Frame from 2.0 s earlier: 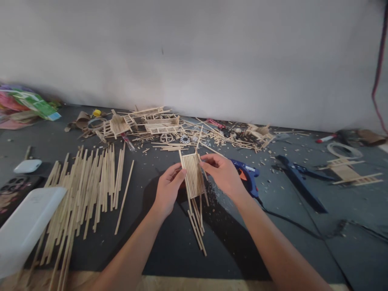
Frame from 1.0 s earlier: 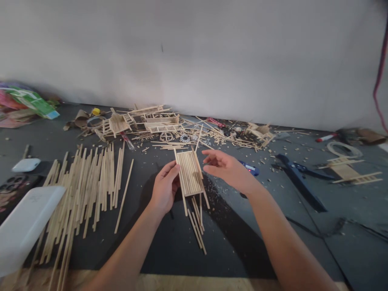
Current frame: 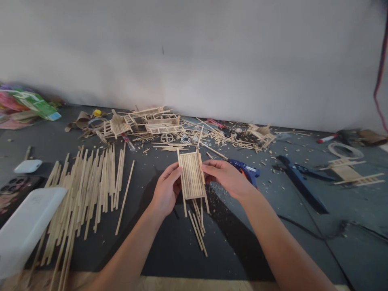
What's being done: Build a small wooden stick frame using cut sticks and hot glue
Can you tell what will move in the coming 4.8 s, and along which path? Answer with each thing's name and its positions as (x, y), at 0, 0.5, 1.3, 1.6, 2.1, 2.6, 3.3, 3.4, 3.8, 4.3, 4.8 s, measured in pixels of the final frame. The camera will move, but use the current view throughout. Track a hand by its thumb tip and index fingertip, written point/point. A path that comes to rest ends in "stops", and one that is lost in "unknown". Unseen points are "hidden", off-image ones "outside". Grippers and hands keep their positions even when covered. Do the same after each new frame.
wooden stick frame with two long rails: (192, 175) (192, 176) (191, 176) (190, 177) (187, 180) (187, 181) (187, 180) (186, 180) (189, 182) (187, 184) (186, 185)
left hand: (182, 168)/(184, 163) (182, 168)/(183, 164) (180, 168)/(182, 163) (181, 168)/(184, 164) (184, 169)/(185, 163) (184, 170)/(186, 164) (183, 169)/(186, 165) (182, 169)/(185, 164) (187, 173)/(190, 167) (200, 189)/(193, 170) (200, 190)/(194, 171)
right hand: (201, 167)/(195, 168) (201, 166)/(194, 168) (202, 185)/(198, 153) (202, 186)/(197, 156) (198, 189)/(193, 160) (197, 190)/(193, 161) (199, 190)/(195, 157) (199, 177)/(203, 147) (197, 167)/(196, 171) (196, 168)/(195, 171) (195, 169)/(194, 173)

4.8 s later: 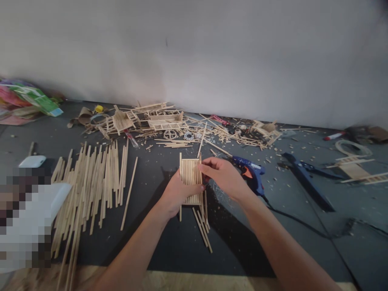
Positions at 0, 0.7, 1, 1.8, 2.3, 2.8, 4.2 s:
wooden stick frame with two long rails: (191, 182) (192, 182) (191, 182) (192, 181) (192, 182) (193, 181) (198, 170)
left hand: (205, 187)/(199, 168) (204, 187)/(201, 168) (204, 186)/(201, 169) (205, 187)/(200, 168) (205, 191)/(200, 166) (201, 181)/(199, 170) (200, 177)/(201, 171)
right hand: (200, 165)/(199, 170) (201, 166)/(199, 170) (200, 166)/(199, 170) (201, 166)/(198, 169) (201, 166)/(199, 169) (202, 166)/(199, 168) (217, 155)/(213, 153)

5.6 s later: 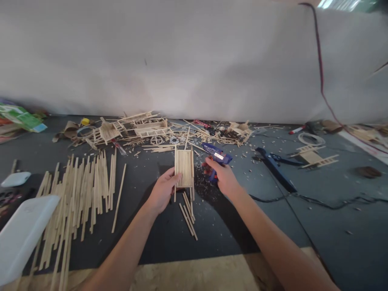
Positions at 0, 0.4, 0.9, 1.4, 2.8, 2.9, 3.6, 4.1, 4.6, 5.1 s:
wooden stick frame with two long rails: (184, 168) (188, 175) (185, 171) (191, 161) (176, 160) stops
blue hot glue gun: (218, 158) (213, 160) (214, 159) (224, 155) (210, 160) (210, 162) (207, 161) (208, 161) (206, 162) (205, 163)
left hand: (183, 174)/(186, 167) (186, 176)/(189, 170) (184, 179)/(185, 163) (179, 173)/(173, 169) (165, 164)/(165, 162) stops
right hand: (208, 159)/(208, 159) (199, 165)/(203, 164) (201, 164)/(204, 163) (207, 159)/(212, 156) (200, 165)/(202, 166) (200, 165)/(201, 167) (197, 166)/(199, 169) (197, 166)/(199, 169) (197, 168)/(200, 174) (196, 170)/(200, 177)

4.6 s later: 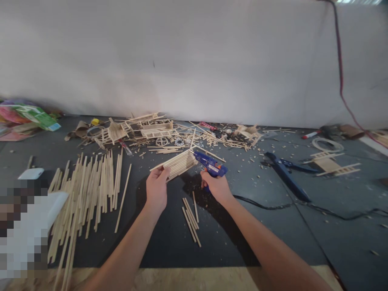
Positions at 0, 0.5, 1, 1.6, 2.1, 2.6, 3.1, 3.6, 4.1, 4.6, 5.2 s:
blue hot glue gun: (212, 165) (210, 166) (208, 168) (205, 170) (203, 171) (204, 172) (204, 171) (206, 169) (208, 168) (215, 166) (214, 166)
right hand: (201, 172)/(204, 178) (201, 174)/(204, 180) (200, 176)/(203, 181) (198, 179)/(201, 181) (196, 180)/(198, 182) (197, 178)/(200, 183) (198, 178)/(200, 183) (201, 177)/(203, 183) (202, 176)/(205, 183) (206, 170)/(205, 172) (204, 170)/(203, 172)

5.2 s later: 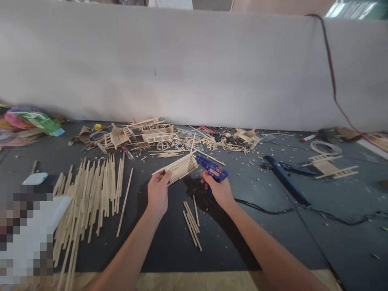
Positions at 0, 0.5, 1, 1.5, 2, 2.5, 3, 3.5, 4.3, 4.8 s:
wooden stick frame with two long rails: (180, 169) (180, 169) (180, 169) (180, 169) (179, 168) (176, 166) (178, 164) (178, 162) (188, 165) (187, 163)
blue hot glue gun: (213, 170) (216, 170) (215, 169) (214, 170) (211, 172) (233, 164) (232, 172) stops
short cut wooden stick: (196, 211) (196, 211) (196, 211) (196, 211) (196, 211) (196, 211) (196, 211) (196, 213) (192, 186) (201, 156)
left hand: (173, 171)/(170, 168) (173, 172)/(171, 168) (172, 172)/(170, 169) (173, 172)/(170, 168) (172, 171)/(170, 168) (169, 171)/(160, 168) (169, 171)/(162, 169) (172, 173)/(165, 173) (181, 177)/(181, 174) (179, 174)/(183, 172)
right hand: (204, 173)/(203, 176) (206, 173)/(208, 179) (207, 176)/(208, 181) (206, 177)/(208, 182) (203, 179)/(205, 182) (229, 164)/(225, 165) (246, 174)/(248, 173) (194, 202)/(193, 199) (195, 173)/(194, 176) (204, 159)/(208, 157)

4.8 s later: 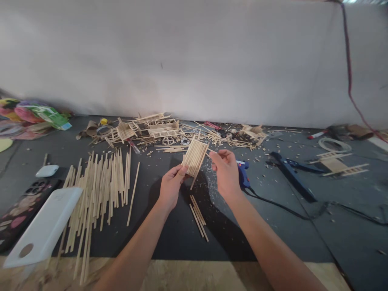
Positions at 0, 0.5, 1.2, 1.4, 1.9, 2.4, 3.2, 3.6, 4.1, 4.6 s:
wooden stick frame with two long rails: (195, 158) (198, 164) (197, 169) (197, 169) (196, 169) (196, 170) (197, 170) (203, 171) (204, 171) (207, 175)
short cut wooden stick: (209, 151) (180, 163) (182, 166) (183, 166) (184, 167) (185, 167) (186, 167) (192, 171) (193, 172) (197, 174)
left hand: (186, 168)/(190, 166) (182, 166)/(183, 164) (183, 168)/(180, 160) (184, 169)/(182, 161) (186, 169)/(183, 162) (186, 170)/(183, 164) (186, 169)/(183, 164) (199, 182)/(185, 157) (199, 182)/(186, 159) (201, 184)/(190, 160)
right hand: (212, 154)/(216, 152) (201, 163)/(197, 162) (199, 169)/(195, 169) (198, 169)/(194, 170) (199, 169)/(194, 170) (198, 169)/(194, 170) (198, 168)/(194, 170) (204, 168)/(205, 173) (206, 169)/(204, 172) (206, 171)/(211, 176)

